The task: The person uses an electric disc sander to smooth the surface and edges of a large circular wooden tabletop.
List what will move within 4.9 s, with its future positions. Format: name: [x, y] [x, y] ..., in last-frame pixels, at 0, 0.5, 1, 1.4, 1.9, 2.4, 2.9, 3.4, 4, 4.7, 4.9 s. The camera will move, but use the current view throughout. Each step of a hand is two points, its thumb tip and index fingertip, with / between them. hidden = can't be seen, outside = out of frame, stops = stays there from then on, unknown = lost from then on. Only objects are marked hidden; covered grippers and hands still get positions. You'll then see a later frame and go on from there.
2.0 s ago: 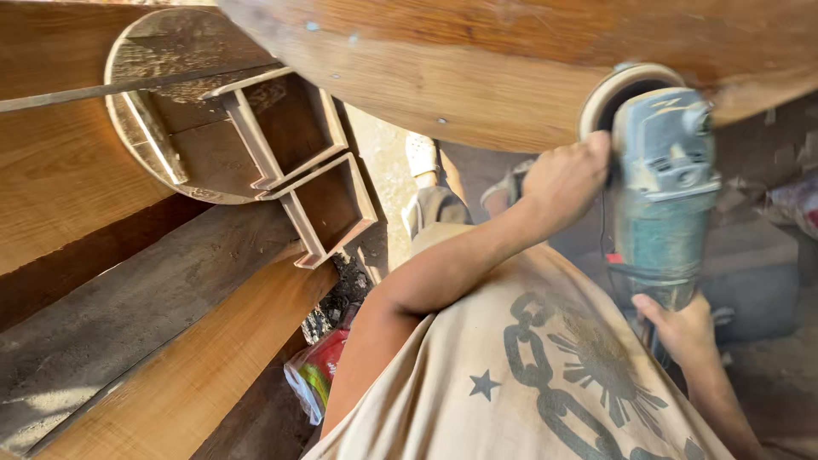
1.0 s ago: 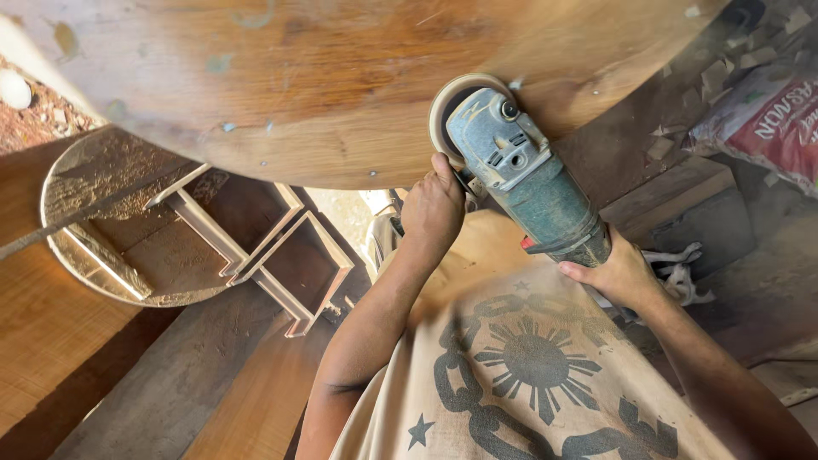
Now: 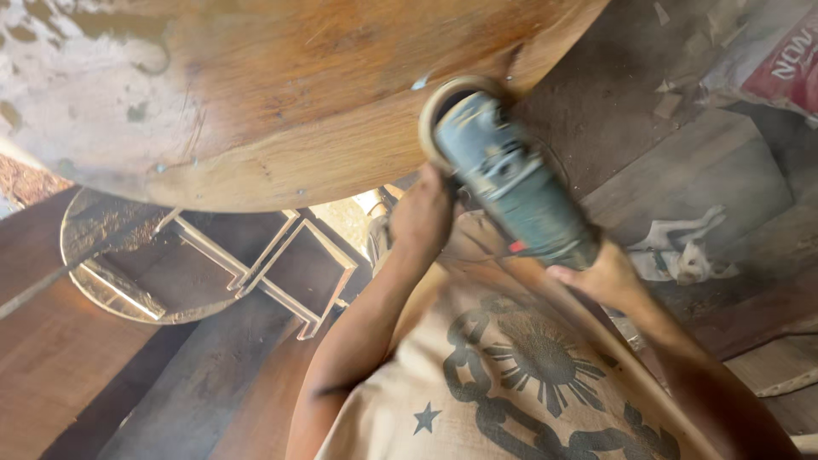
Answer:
teal electric disc sander: [514, 181] [633, 139] [489, 192] [613, 129] [466, 230] [295, 284] [224, 286] [381, 235] [532, 212] [255, 269] [355, 254]
left hand: [447, 188]/[432, 178] [548, 112]/[537, 103] [436, 198]/[423, 189] [530, 107]/[522, 97] [390, 231]/[386, 222] [227, 295]/[225, 292] [183, 309]/[158, 312] [313, 252]/[300, 244] [450, 189]/[444, 185] [200, 294]/[184, 289] [286, 269]/[279, 261]
right hand: [556, 270]/[565, 240] [640, 236]/[658, 221] [544, 269]/[575, 221] [628, 226]/[647, 223] [470, 246]/[476, 220] [346, 337]/[349, 292] [298, 349]/[319, 287] [449, 309]/[475, 261] [557, 292]/[565, 288] [331, 330]/[347, 274] [411, 325]/[429, 278]

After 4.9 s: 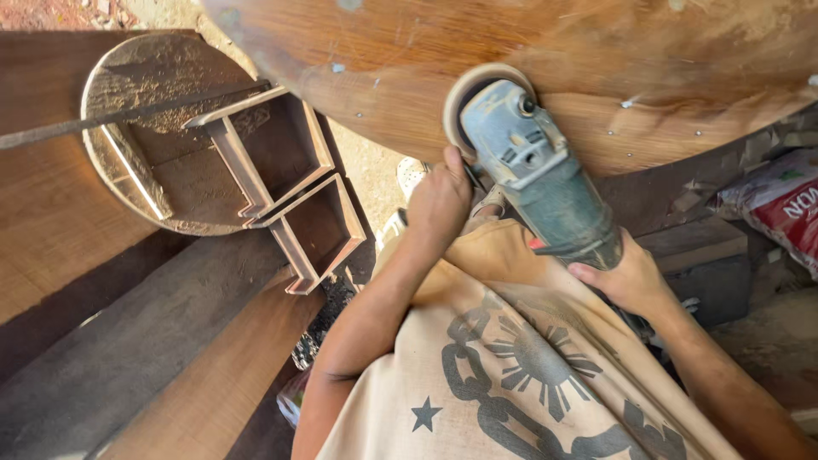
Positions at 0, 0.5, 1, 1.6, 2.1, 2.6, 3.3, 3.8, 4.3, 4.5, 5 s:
teal electric disc sander: [541, 180] [718, 194] [645, 212] [443, 156] [503, 178] [656, 207] [793, 215] [556, 152] [594, 188] [668, 190] outside
left hand: [458, 170]/[450, 161] [651, 150]/[637, 148] [587, 174]/[581, 175] [360, 141]/[356, 133] [424, 164]/[416, 146] [608, 167]/[598, 151] [760, 157]/[758, 144] [498, 138]/[492, 121] [552, 168]/[537, 161] [633, 154]/[618, 151] [785, 163]/[770, 160]
right hand: [570, 271]/[594, 233] [703, 283]/[714, 275] [643, 294]/[643, 288] [474, 246]/[492, 209] [524, 265]/[546, 229] [635, 286]/[647, 271] [739, 291]/[727, 289] [580, 248]/[595, 222] [609, 272]/[627, 238] [669, 275]/[678, 254] [768, 295]/[770, 303]

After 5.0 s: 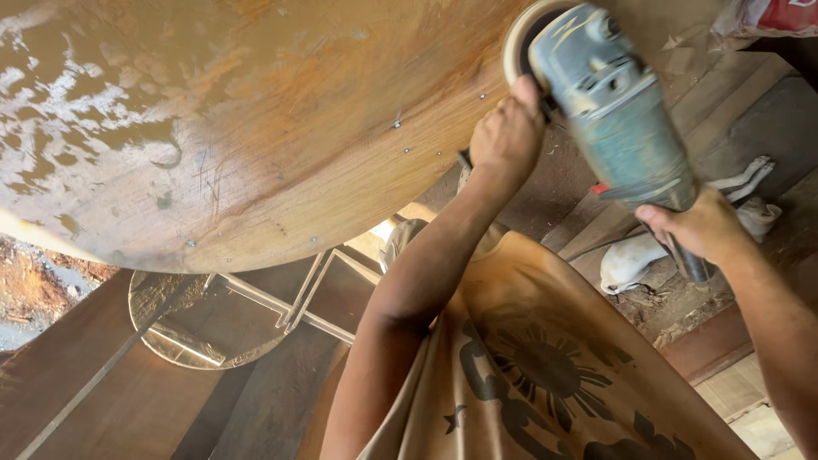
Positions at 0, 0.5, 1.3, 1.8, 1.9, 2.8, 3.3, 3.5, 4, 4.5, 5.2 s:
teal electric disc sander: [617, 124] [508, 200] [509, 201] [446, 253] [433, 255] [418, 248] [417, 247] [415, 249] [371, 252] [430, 220] [409, 233]
left hand: [527, 103]/[520, 104] [451, 207]/[437, 202] [425, 192]/[418, 179] [367, 285]/[355, 269] [358, 289]/[345, 272] [357, 281]/[339, 262] [347, 290]/[333, 273] [339, 288]/[328, 276] outside outside [325, 275]/[304, 245]
right hand: [638, 218]/[653, 220] [576, 268]/[591, 227] [566, 288]/[563, 260] [462, 284]/[463, 257] [459, 287]/[460, 260] [449, 284]/[454, 257] [454, 281]/[459, 253] [448, 284]/[453, 254] [420, 300]/[427, 266] [445, 296]/[455, 261] [460, 284]/[473, 249]

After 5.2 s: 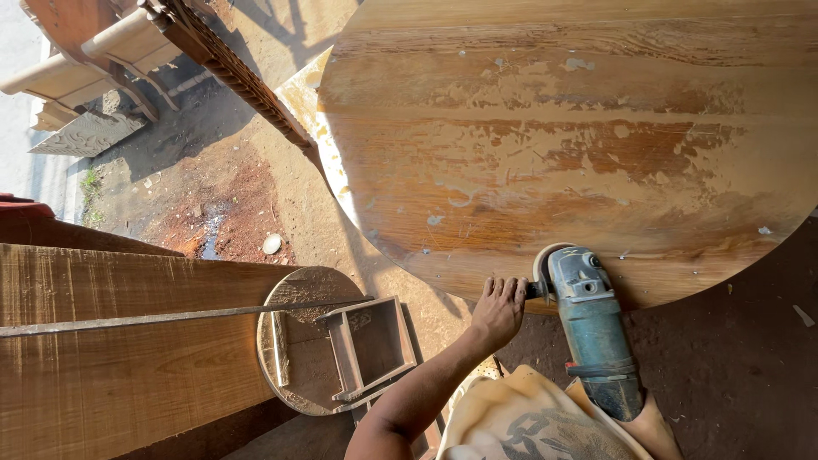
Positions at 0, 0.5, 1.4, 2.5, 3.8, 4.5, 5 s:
teal electric disc sander: [591, 322] [598, 328] [587, 308] [609, 301] [592, 301] [601, 308] [601, 305]
left hand: [521, 300]/[522, 275] [533, 309]/[535, 283] [640, 390]/[631, 373] [649, 376]/[644, 378] [646, 381]/[643, 382] [538, 300]/[541, 275] [538, 295]/[540, 273]
right hand: [600, 391]/[616, 382] [605, 389]/[620, 379] [617, 366]/[616, 364] [622, 380]/[644, 359] [614, 387]/[642, 364] [622, 386]/[653, 357] [623, 387]/[650, 359]

